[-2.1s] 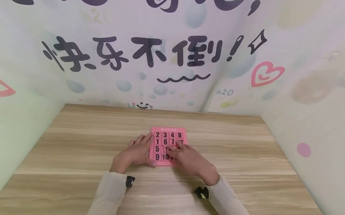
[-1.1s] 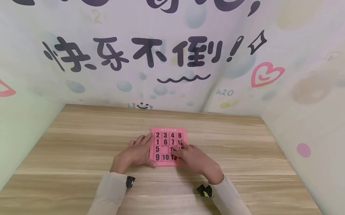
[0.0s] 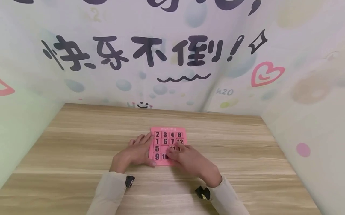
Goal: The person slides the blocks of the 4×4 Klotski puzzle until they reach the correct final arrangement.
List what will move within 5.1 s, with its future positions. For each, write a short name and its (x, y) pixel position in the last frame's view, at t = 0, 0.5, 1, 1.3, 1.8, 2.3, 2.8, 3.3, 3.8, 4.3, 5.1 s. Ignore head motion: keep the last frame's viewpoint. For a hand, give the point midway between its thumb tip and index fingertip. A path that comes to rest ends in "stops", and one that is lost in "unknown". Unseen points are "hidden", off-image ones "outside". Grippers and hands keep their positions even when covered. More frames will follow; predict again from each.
pink number 10 tile: (165, 156) (165, 156) (165, 156) (165, 156) (165, 156) (165, 155) (165, 153) (165, 151) stops

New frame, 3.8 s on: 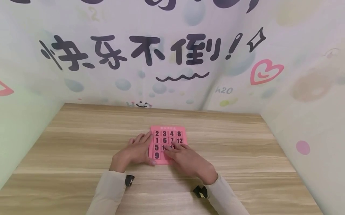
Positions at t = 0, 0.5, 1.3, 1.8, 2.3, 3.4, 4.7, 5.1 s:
pink number 13 tile: hidden (173, 156) (171, 156) (169, 156) (167, 156) stops
right hand: (167, 155) (173, 157) (172, 163) (170, 162) (170, 162) (179, 156) (179, 163) (176, 162)

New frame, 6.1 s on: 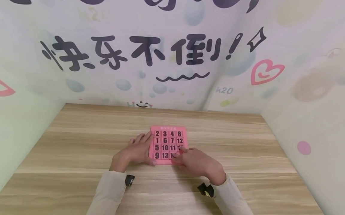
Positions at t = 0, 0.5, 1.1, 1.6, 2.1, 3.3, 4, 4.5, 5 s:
pink number 15 tile: (181, 148) (180, 148) (181, 148) (181, 150) (181, 151) (181, 153) (181, 155) stops
right hand: (174, 162) (183, 149) (182, 153) (181, 154) (181, 155) (180, 157) stops

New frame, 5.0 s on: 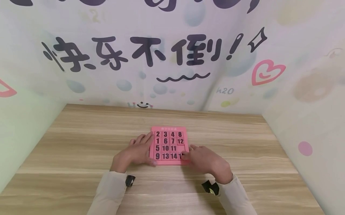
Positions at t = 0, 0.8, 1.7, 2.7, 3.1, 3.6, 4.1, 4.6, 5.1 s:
pink number 12 tile: (181, 142) (181, 142) (181, 142) (181, 144) (181, 146) (181, 147) stops
right hand: (181, 159) (179, 145) (177, 147) (177, 150) (178, 152) (178, 155) (180, 156) (179, 155) (179, 152)

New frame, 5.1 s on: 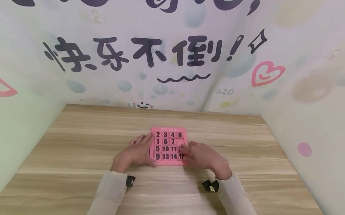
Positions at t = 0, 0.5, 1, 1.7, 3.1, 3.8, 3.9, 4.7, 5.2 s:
right hand: (179, 152) (180, 140) unknown

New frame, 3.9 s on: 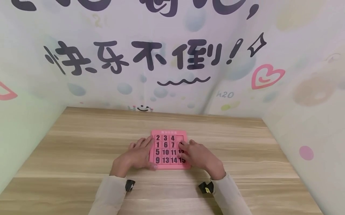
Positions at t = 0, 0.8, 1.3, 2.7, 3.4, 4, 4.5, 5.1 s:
pink number 4 tile: (172, 138) (172, 138) (173, 138) (178, 138) stops
right hand: (177, 149) (174, 146) (169, 145) (174, 144) (177, 144) (177, 144) (176, 144) (172, 144)

